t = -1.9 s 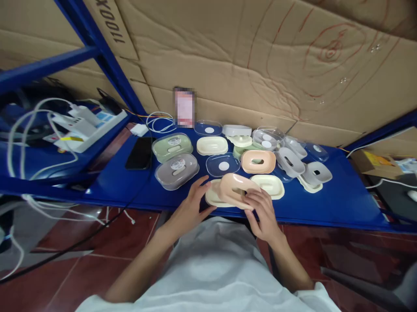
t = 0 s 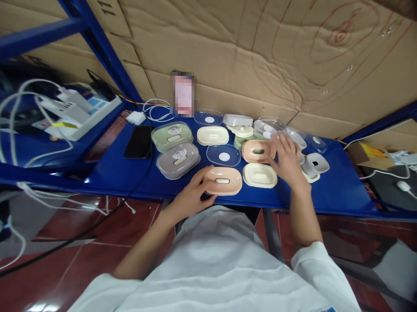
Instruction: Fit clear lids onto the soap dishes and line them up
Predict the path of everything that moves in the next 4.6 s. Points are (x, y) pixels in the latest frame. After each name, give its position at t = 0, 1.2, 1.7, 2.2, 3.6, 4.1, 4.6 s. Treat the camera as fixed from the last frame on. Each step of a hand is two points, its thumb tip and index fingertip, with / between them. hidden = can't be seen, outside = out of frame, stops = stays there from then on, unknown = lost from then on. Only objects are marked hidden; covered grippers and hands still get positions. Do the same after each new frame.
peach soap dish tray: (223, 180) (224, 181) (224, 181) (209, 188) (219, 182) (216, 182) (221, 184)
clear lid with sticker: (223, 155) (223, 155) (223, 155) (223, 155) (225, 173) (220, 179) (222, 181)
peach soap dish tray: (257, 151) (257, 151) (253, 168) (232, 181) (256, 166) stops
cream soap dish base: (260, 176) (276, 185) (289, 185) stops
left hand: (213, 194)/(218, 185) (216, 195)/(221, 182) (217, 196)/(217, 169) (218, 198)/(221, 175) (217, 198)/(220, 178) (217, 199)/(217, 178) (216, 201)/(213, 182)
right hand: (265, 155)/(268, 137) (272, 187)/(271, 177) (275, 166)/(265, 164) (253, 181)/(246, 166) (242, 168)/(238, 157) (227, 197)/(219, 184) (228, 197)/(216, 193)

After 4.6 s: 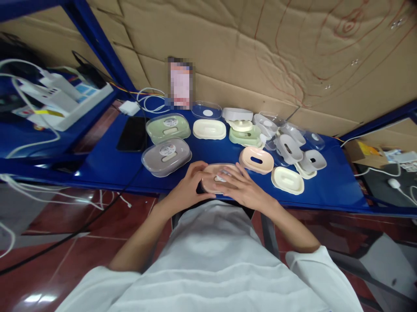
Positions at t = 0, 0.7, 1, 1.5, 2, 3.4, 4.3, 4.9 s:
peach soap dish tray: (220, 179) (220, 182) (221, 184) (220, 180) (353, 167) (344, 169) stops
clear lid with sticker: (222, 176) (222, 178) (222, 179) (222, 178) (354, 165) (346, 167) stops
peach soap dish tray: (256, 159) (256, 159) (256, 159) (256, 159) (256, 159) (242, 166) (224, 177) (224, 178)
cream soap dish base: (287, 179) (287, 179) (287, 179) (287, 179) (287, 179) (223, 179) hidden hidden
clear lid with sticker: hidden hidden hidden hidden (265, 139) (265, 139) (252, 160) (248, 172)
left hand: (214, 196)/(212, 177) (215, 195)/(214, 176) (215, 195)/(215, 175) (214, 195)/(215, 175) (214, 188)/(218, 171) (218, 190)/(220, 170) (214, 189)/(221, 171) (215, 192)/(219, 176)
right hand: (227, 192)/(214, 187) (224, 195)/(215, 186) (225, 197)/(222, 175) (226, 196)/(221, 177) (341, 162)/(360, 167) (247, 180)/(244, 170) (267, 156)/(263, 147) (253, 180)/(251, 170)

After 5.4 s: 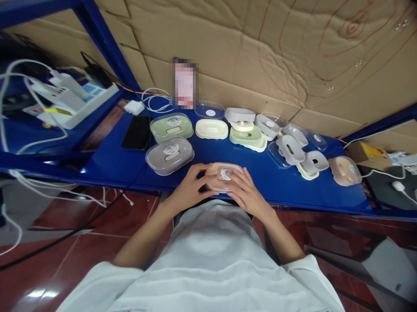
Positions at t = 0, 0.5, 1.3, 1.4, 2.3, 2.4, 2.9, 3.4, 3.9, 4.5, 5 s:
peach soap dish tray: (223, 178) (312, 176) (336, 185) stops
clear lid with sticker: (225, 175) (313, 173) (338, 183) stops
grey soap dish tray: (291, 150) (291, 150) (265, 160) (233, 166) (223, 169) (225, 172) (227, 174) (226, 174) (226, 173) (352, 161) (332, 140)
cream soap dish base: (259, 146) (259, 146) (259, 146) (259, 146) (228, 184) (230, 186) hidden hidden hidden hidden hidden
clear lid with sticker: (278, 156) (278, 156) (278, 156) (278, 156) (278, 156) (278, 156) (279, 156) (227, 172) (227, 170) (353, 159) (333, 138)
left hand: (216, 192)/(219, 176) (216, 187)/(221, 172) (216, 186)/(222, 174) (216, 188)/(224, 174) (215, 184)/(222, 178) (217, 189)/(225, 181) (216, 187)/(223, 178) (215, 186)/(223, 174) stops
right hand: (229, 194)/(220, 185) (301, 187)/(324, 180) (254, 178)/(248, 172) (246, 189)/(233, 183) (237, 194)/(231, 189) (235, 192)/(234, 183) (265, 171)/(277, 158) (231, 194)/(229, 179) (232, 188)/(228, 172) (333, 168)/(365, 163) (331, 137)/(341, 143)

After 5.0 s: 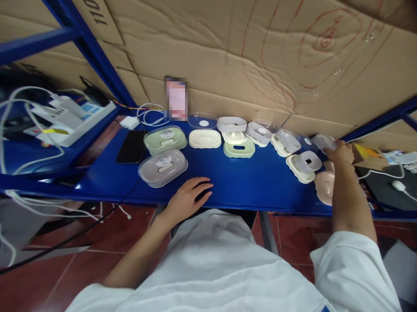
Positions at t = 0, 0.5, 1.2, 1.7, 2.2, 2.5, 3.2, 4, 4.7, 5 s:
green soap dish tray: (239, 148) (234, 149) (207, 176) (218, 176) (226, 174) (223, 179) (220, 178) (217, 181) (243, 162) (267, 158)
cream soap dish base: (234, 136) (234, 136) (239, 161) (228, 186) hidden hidden hidden hidden hidden hidden
clear lid with sticker: (262, 128) (262, 128) (262, 128) (262, 128) (262, 128) (262, 128) (259, 173) (218, 177) (246, 158) (269, 156)
left hand: (209, 193)/(213, 187) (209, 194)/(214, 182) (205, 190)/(212, 185) (211, 191)/(218, 184) (216, 184)/(225, 182) (214, 194)/(221, 187) (211, 192)/(218, 185) (211, 194)/(216, 176) (210, 193)/(213, 173) (210, 192)/(216, 178)
right hand: (323, 140)/(334, 145) (242, 167)/(238, 156) (248, 174)/(243, 171) (235, 190)/(230, 180) (235, 190)/(230, 180) (258, 161)/(251, 150) (278, 168)/(278, 160) (226, 194)/(213, 184) (250, 175)/(253, 156) (268, 166)/(276, 150)

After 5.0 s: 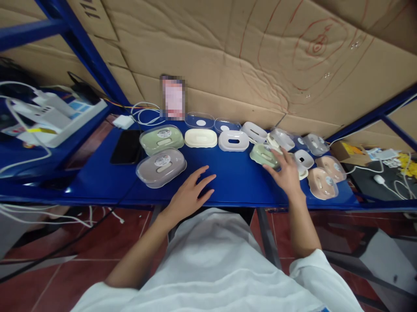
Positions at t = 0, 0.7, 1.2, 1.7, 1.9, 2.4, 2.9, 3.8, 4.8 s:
grey soap dish tray: (233, 140) (226, 159) (213, 176) (208, 170) (216, 173) (215, 173) (210, 171) (214, 173) (215, 176)
cream soap dish base: (201, 138) (201, 138) (201, 138) (226, 166) (223, 191) (220, 184) hidden hidden hidden
clear lid with sticker: (228, 126) (228, 126) (228, 126) (228, 126) (228, 126) (228, 126) (228, 126) (248, 146) (216, 173)
left hand: (210, 190)/(215, 176) (211, 189)/(217, 172) (211, 188)/(213, 185) (209, 185)/(211, 181) (216, 185)/(219, 181) (211, 190)/(219, 182) (208, 186)/(213, 177) (209, 187)/(213, 181) (208, 187)/(209, 170)
right hand: (265, 163)/(272, 149) (228, 169)/(222, 167) (225, 133)/(217, 129) (230, 182)/(221, 180) (237, 185)/(232, 177) (233, 182)/(221, 177) (225, 181)/(215, 174) (251, 155)/(247, 152) (229, 189)/(220, 175)

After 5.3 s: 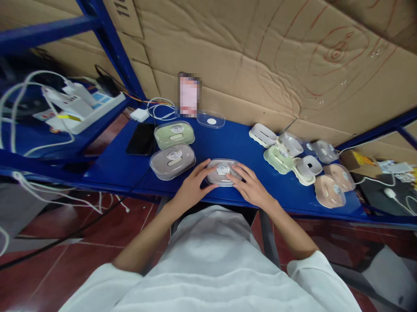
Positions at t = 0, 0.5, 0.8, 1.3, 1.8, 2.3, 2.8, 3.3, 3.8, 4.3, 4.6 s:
grey soap dish tray: (223, 173) (238, 136) (241, 131) stops
clear lid with sticker: (223, 171) (238, 133) (242, 128) stops
clear lid with sticker: (211, 120) (211, 120) (212, 123) (226, 163) (222, 167) (222, 167) (221, 167) (218, 164) (221, 165) (231, 163) (231, 163)
grey soap dish tray: (264, 134) (264, 134) (264, 134) (264, 134) (266, 134) (268, 134) (251, 142) (258, 147) (266, 135) (266, 135) (261, 135)
cream soap dish base: (260, 141) (260, 141) (260, 141) (260, 141) (257, 145) (254, 148) (251, 152) (247, 160) (227, 177) (227, 183) (228, 182)
left hand: (215, 183)/(215, 168) (215, 182)/(217, 165) (213, 181)/(216, 165) (216, 182)/(223, 168) (216, 182)/(217, 173) (216, 183)/(217, 173) (216, 182)/(217, 174) (213, 178)/(213, 171) (212, 178)/(213, 172) (225, 199)/(225, 192) (216, 194)/(223, 192)
right hand: (235, 185)/(226, 175) (237, 147)/(234, 134) (215, 136)/(213, 131) (244, 145)/(238, 143) (260, 145)/(257, 143) (260, 143)/(262, 133) (255, 152)/(254, 148) (258, 154)/(256, 150) (246, 178)/(239, 170) (260, 155)/(257, 142) (261, 139)/(259, 136)

